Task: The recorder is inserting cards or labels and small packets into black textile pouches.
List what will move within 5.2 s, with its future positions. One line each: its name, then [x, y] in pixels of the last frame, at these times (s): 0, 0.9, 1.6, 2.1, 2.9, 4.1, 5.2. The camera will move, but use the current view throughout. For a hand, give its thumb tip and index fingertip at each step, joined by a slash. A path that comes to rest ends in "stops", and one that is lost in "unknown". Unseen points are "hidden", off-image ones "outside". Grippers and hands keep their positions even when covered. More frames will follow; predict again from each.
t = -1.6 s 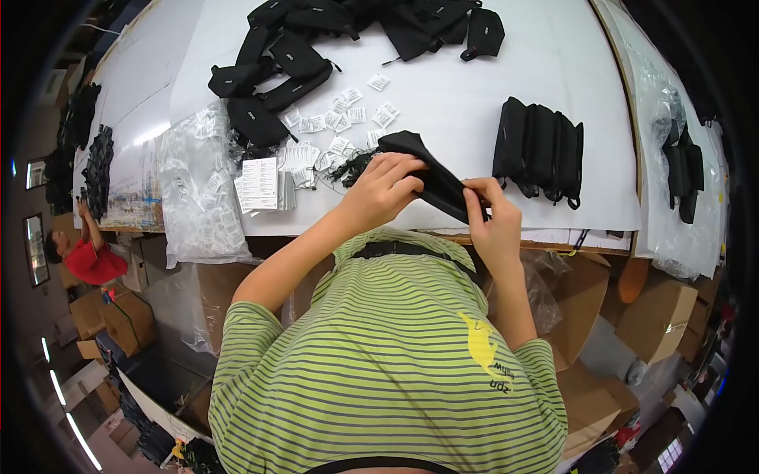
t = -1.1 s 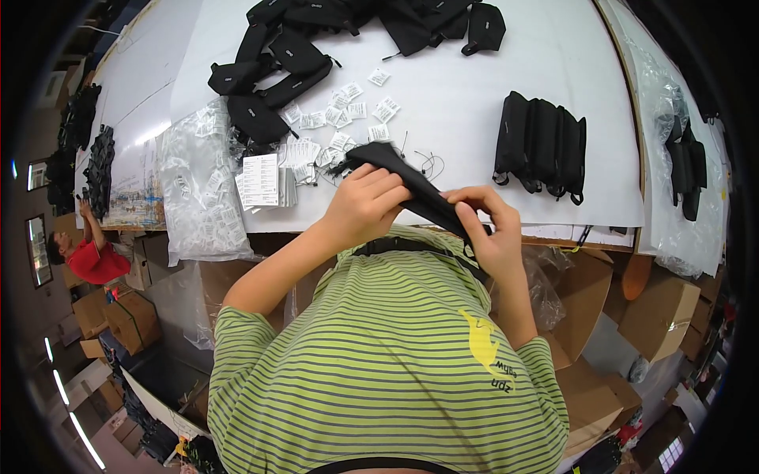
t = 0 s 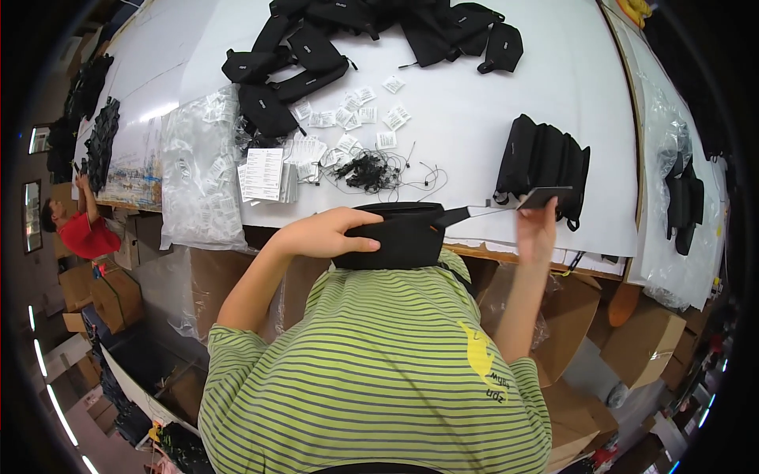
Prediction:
black zip pouch: [397, 237] [411, 232] [399, 212] [419, 194] [420, 198] [392, 144] [446, 232]
black and white hang tag: [546, 197] [466, 161] hidden hidden hidden hidden hidden
small white packet: hidden [350, 145] [347, 141] [412, 158] hidden hidden hidden
left hand: [377, 247]/[380, 230] [388, 247]/[383, 226] [360, 140]/[350, 137] [404, 156]/[402, 148] [428, 186]/[430, 175] [372, 129]/[384, 131] [404, 208]/[407, 200]
right hand: [544, 197]/[538, 193] [472, 158]/[463, 171] [423, 235]/[437, 226] [434, 215]/[441, 205] [462, 158]/[451, 145] [442, 203]/[459, 171] [482, 230]/[477, 217]

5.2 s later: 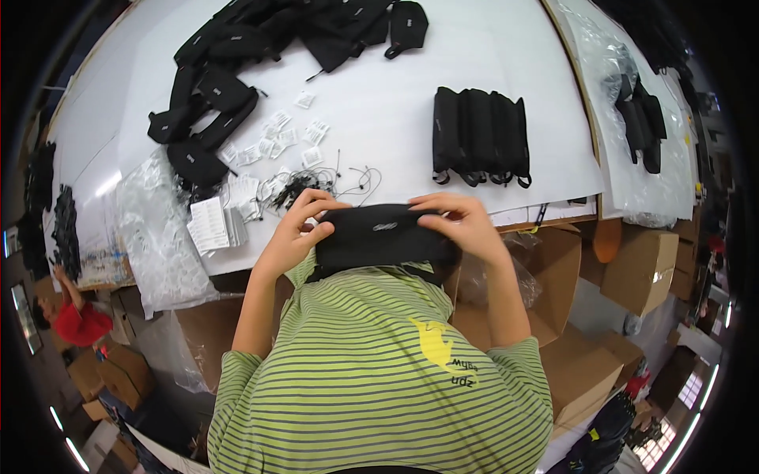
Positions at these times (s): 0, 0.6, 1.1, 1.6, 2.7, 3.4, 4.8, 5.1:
black zip pouch: [382, 237] [541, 133] [536, 140] stops
black zip pouch: [224, 90] [224, 90] [224, 90] [224, 90] [224, 90] [224, 90] [309, 176] [321, 195]
black zip pouch: [228, 123] [228, 123] [228, 123] [228, 123] [228, 123] [228, 123] [343, 167] [348, 189]
black and white hang tag: [208, 223] [208, 215] [211, 216] [205, 220] [300, 215] [329, 199] [383, 209] hidden
black tag string: hidden hidden [370, 186] [369, 182] [347, 187] [350, 178] [401, 181] [342, 221]
left hand: [337, 224]/[341, 213] [213, 223]/[190, 217] [225, 225]/[206, 219] [207, 219]/[203, 223] [332, 212]/[329, 180] [337, 177]/[339, 180] [355, 210]/[359, 192] [334, 236]/[328, 232]
right hand: [424, 223]/[416, 211] [547, 162]/[550, 154] [552, 164]/[561, 156] [369, 204]/[370, 199] [342, 192]/[347, 190] [352, 178]/[356, 188] [399, 192]/[398, 194] [348, 224]/[348, 221]

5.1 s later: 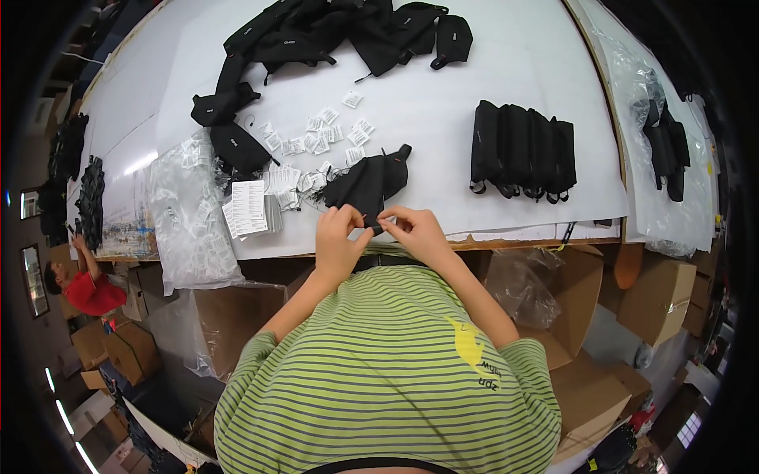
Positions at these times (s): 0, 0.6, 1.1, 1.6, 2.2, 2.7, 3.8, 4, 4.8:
black and white hang tag: hidden hidden hidden hidden hidden hidden [382, 221] [381, 219] [402, 212]
black tag string: [376, 220] [365, 218] [386, 223] [358, 226] [363, 221] [364, 211] [377, 219] [378, 219] [402, 226]
left hand: [371, 231]/[366, 226] [352, 224]/[350, 220] [376, 224]/[372, 222] [353, 202]/[354, 202] [357, 211]/[362, 210] [345, 204]/[357, 207] [370, 231]/[370, 231] [369, 230]/[368, 231] [382, 199]/[394, 198]
right hand: [385, 221]/[385, 218] [380, 233]/[379, 222] [384, 238]/[388, 226] [363, 240]/[360, 240] [363, 242]/[365, 238] [376, 233]/[381, 224] [380, 221]/[377, 221] [381, 222]/[377, 222] [407, 228]/[406, 225]

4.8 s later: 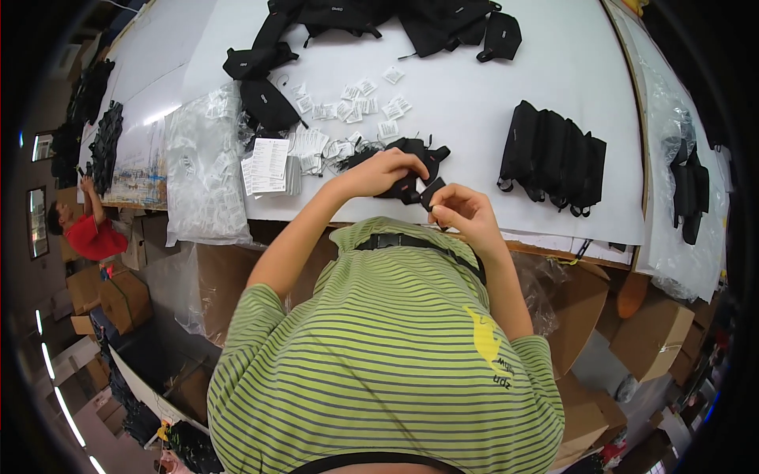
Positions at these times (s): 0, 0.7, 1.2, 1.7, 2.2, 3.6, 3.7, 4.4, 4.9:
black zip pouch: [401, 166] [392, 177] [412, 219] [425, 233] [389, 210] [388, 234] [388, 234] [414, 224] [414, 197]
black and white hang tag: [432, 193] [434, 153] [456, 177] [461, 182] [445, 207] [465, 142] [466, 141] hidden hidden
black tag string: [426, 209] [455, 206] [498, 227] [470, 205] [451, 191] hidden hidden hidden hidden
left hand: [411, 178]/[423, 179] [381, 174]/[387, 159] [397, 213]/[394, 199] [402, 244]/[392, 230] [377, 210]/[372, 200] [379, 247]/[364, 235] [379, 247]/[365, 234] [394, 220]/[391, 207] [393, 131]/[382, 122]
right hand: [434, 210]/[434, 207] [477, 225]/[474, 221] [533, 237]/[523, 234] [515, 212]/[504, 189] [455, 197]/[452, 207] [481, 131]/[467, 151] [480, 131]/[467, 154] [420, 220]/[437, 218] [439, 221]/[457, 222]

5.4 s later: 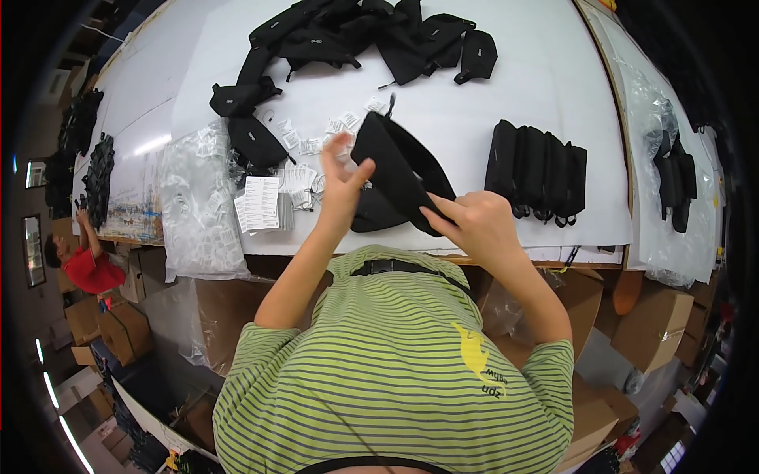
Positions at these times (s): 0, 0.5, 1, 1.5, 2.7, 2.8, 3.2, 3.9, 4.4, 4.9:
black zip pouch: [401, 172] [417, 191] [429, 217] [426, 229] [400, 209] [403, 216] [386, 190] [378, 181] [380, 181] [393, 174]
left hand: [376, 166]/[372, 140] [415, 187]/[417, 177] [435, 204]/[437, 198] [430, 205]/[442, 194] [424, 149]/[426, 147] [431, 159]/[434, 155] [397, 122]/[402, 130] [371, 125]/[381, 134] [377, 120]/[385, 128] [367, 132]/[380, 137]
right hand: [430, 215]/[436, 205] [453, 194]/[445, 192] [474, 173]/[481, 171] [473, 183]/[480, 177] [426, 208]/[431, 202] [445, 179]/[450, 176] [396, 244]/[399, 238] [412, 236]/[416, 225] [412, 244]/[416, 238] [413, 234]/[387, 215]

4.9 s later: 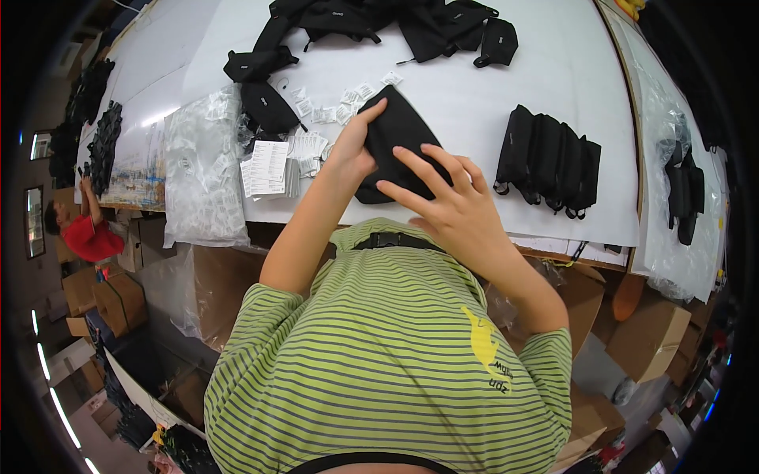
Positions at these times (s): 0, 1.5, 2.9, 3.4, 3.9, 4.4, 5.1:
black zip pouch: [406, 142] [548, 184] [595, 174] stops
black and white hang tag: hidden [299, 143] [257, 166] [252, 161] [269, 169] [354, 233] [378, 216]
black tag string: hidden hidden hidden [401, 144] [395, 116] [429, 101] [433, 201]
bundle of black tag strings: [366, 157] [366, 157] [366, 157] [366, 157] [385, 145] [402, 137] [405, 136]
left hand: [381, 100]/[394, 107] [488, 308]/[499, 281] [283, 170]/[258, 158] [263, 167]/[258, 163] [272, 182]/[268, 172] [343, 233]/[347, 224] [377, 220]/[380, 210]
right hand: [424, 201]/[399, 177] [576, 207]/[577, 196] [469, 159]/[473, 159] [406, 140]/[412, 140] [401, 113]/[404, 112] [433, 98]/[437, 94] [423, 186]/[425, 185]

